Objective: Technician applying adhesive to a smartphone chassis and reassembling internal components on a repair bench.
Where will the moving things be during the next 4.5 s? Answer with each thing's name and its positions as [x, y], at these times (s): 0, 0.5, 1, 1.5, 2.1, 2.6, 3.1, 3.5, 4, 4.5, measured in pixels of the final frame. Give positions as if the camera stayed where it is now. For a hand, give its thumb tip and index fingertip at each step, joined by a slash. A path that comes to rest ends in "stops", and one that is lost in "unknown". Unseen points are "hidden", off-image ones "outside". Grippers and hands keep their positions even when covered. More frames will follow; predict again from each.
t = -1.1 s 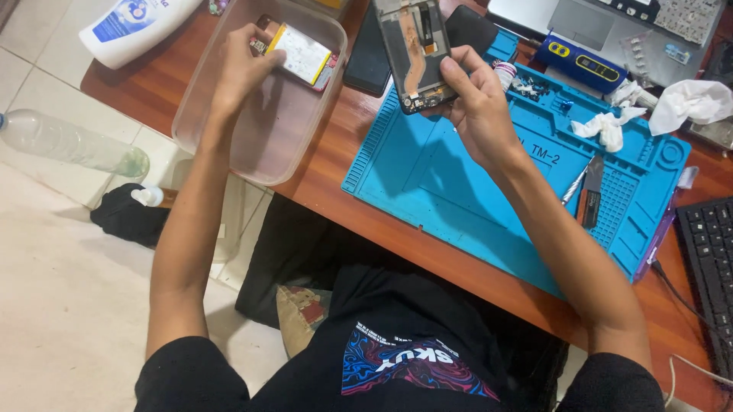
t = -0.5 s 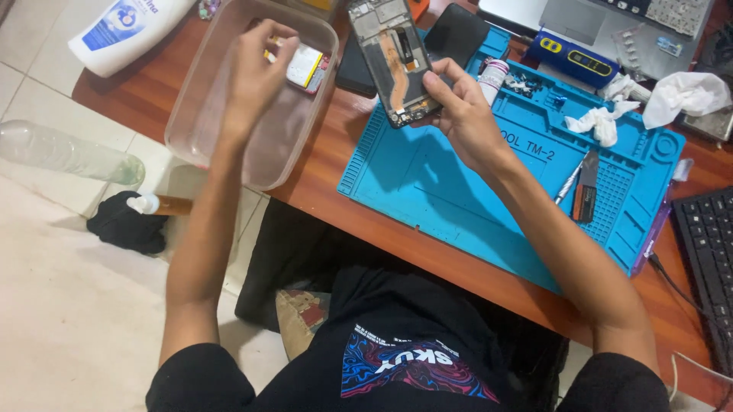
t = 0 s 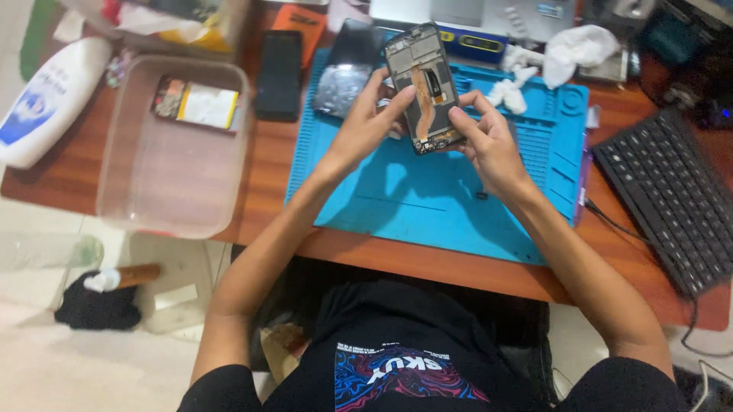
black smartphone chassis with screen: [424, 88] [437, 99] [419, 94] [415, 93] [433, 108] stops
flat metal pry tool with black and orange grip: [512, 154] [512, 154] [512, 154] [512, 156] [522, 145] [550, 120] [542, 132] [536, 140] [532, 153] [497, 173]
silver precision screwdriver: [493, 161] [493, 161] [493, 161] [493, 161] hidden hidden [534, 139] stops
left hand: [412, 90]/[412, 72] [454, 84]/[444, 44] [400, 58]/[446, 85] [387, 58]/[435, 70] [415, 83]/[444, 58] [415, 84]/[442, 74] [414, 85]/[439, 68] [413, 89]/[440, 59] [412, 86]/[442, 58] [410, 88]/[435, 61]
right hand: [451, 110]/[455, 112] [438, 158]/[441, 140] [525, 116]/[533, 117] [502, 150]/[527, 138] [522, 143]/[531, 144] [549, 124]/[555, 112] [536, 119]/[569, 113] [530, 153]/[543, 150] [508, 155]/[502, 133] [548, 162]/[553, 157]

